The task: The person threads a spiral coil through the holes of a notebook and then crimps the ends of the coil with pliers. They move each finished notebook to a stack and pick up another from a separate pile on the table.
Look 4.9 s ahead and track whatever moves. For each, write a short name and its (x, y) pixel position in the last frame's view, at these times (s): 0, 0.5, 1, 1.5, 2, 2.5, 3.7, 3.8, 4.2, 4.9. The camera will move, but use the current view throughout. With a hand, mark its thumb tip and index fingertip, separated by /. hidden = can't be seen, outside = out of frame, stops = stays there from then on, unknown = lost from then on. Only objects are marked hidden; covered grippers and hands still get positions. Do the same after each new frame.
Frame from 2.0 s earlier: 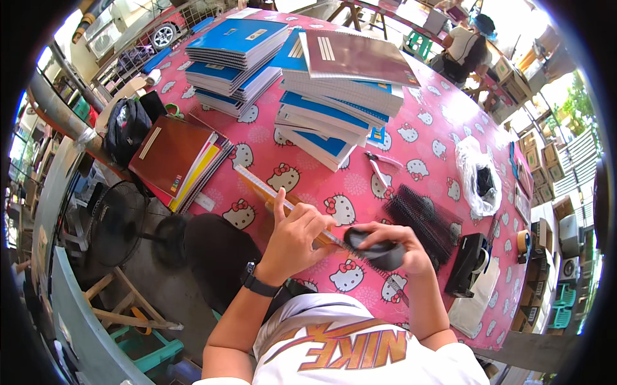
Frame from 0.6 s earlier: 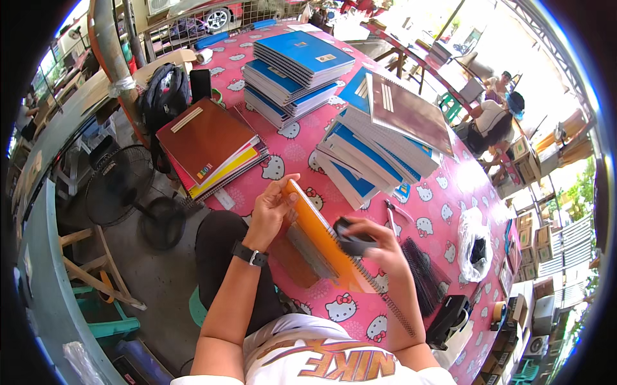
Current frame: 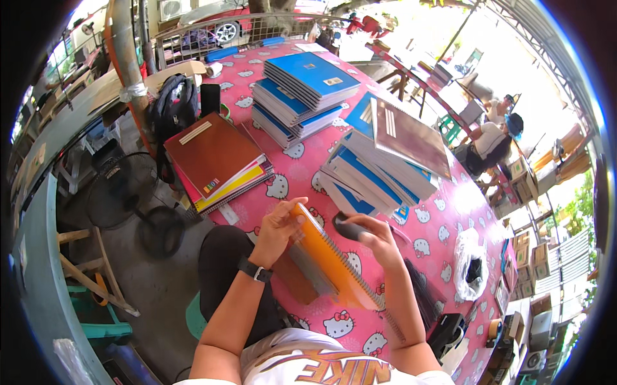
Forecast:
orange notebook: (333, 260) (312, 235) (326, 260) (330, 261) (326, 262) (343, 273) (210, 124) (207, 134) (213, 152) (208, 157)
black rounded rubbing pad: (351, 228) (324, 265) (347, 251) (335, 233) (318, 216) (337, 245) stops
black spiral coil: (359, 277) (321, 223) (347, 273) (352, 275) (335, 262) (359, 274) hidden hidden hidden hidden
left hand: (302, 215)/(304, 199) (300, 211)/(301, 196) (293, 231)/(294, 217) (296, 222)/(299, 200) (292, 216)/(299, 197) (320, 225)/(328, 210) (156, 166)/(149, 158) (175, 177)/(171, 172) (235, 202)/(220, 183) (326, 279)/(332, 261)
right hand: (351, 239)/(341, 227) (324, 286)/(320, 249) (353, 264)/(338, 244) (339, 237)/(328, 227) (329, 222)/(321, 213) (343, 237)/(349, 217) (413, 254)/(427, 234) (388, 258)/(394, 243) (338, 275)/(342, 257) (291, 290)/(281, 243)

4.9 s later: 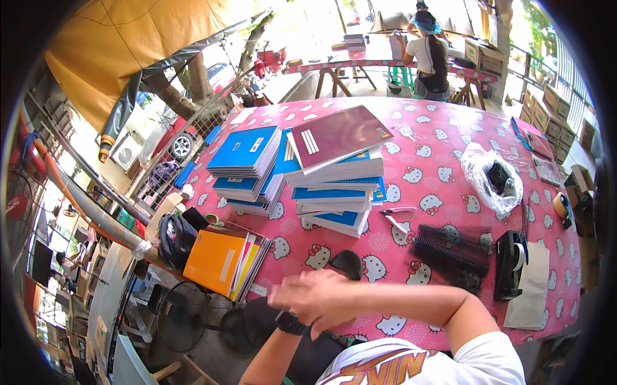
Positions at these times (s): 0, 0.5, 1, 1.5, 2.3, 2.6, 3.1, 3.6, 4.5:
maroon notebook: (339, 138) (356, 123) (383, 117) (413, 174) (356, 251) (358, 266) (332, 286) stops
left hand: (347, 293)/(346, 276) (354, 289)/(348, 274) (356, 290)/(348, 275) (362, 303)/(358, 280) (284, 265)/(281, 250) (284, 268)/(282, 252) (269, 277)/(257, 255) (279, 276)/(261, 263) (390, 293)/(379, 278)
right hand: (314, 318)/(275, 291) (400, 126)/(401, 127) (461, 139)/(459, 126) (496, 182)/(496, 171) (390, 289)/(390, 278) (385, 293)/(384, 286) (379, 304)/(378, 296) (425, 268)/(425, 262) (402, 292)/(398, 285)

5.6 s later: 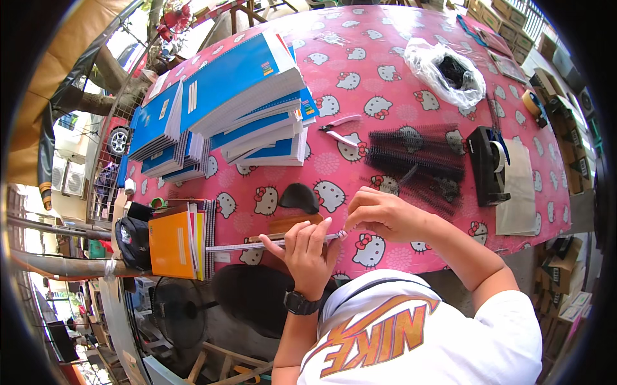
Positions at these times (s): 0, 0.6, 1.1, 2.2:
black rounded rubbing pad: (300, 197) (298, 201) (329, 199) (330, 210)
left hand: (342, 235)/(328, 221) (339, 244)/(337, 239) (345, 242)/(339, 234) (326, 243)/(313, 238)
right hand: (362, 225)/(347, 226) (323, 207)/(295, 202) (348, 212)/(320, 197) (357, 234)/(338, 212)

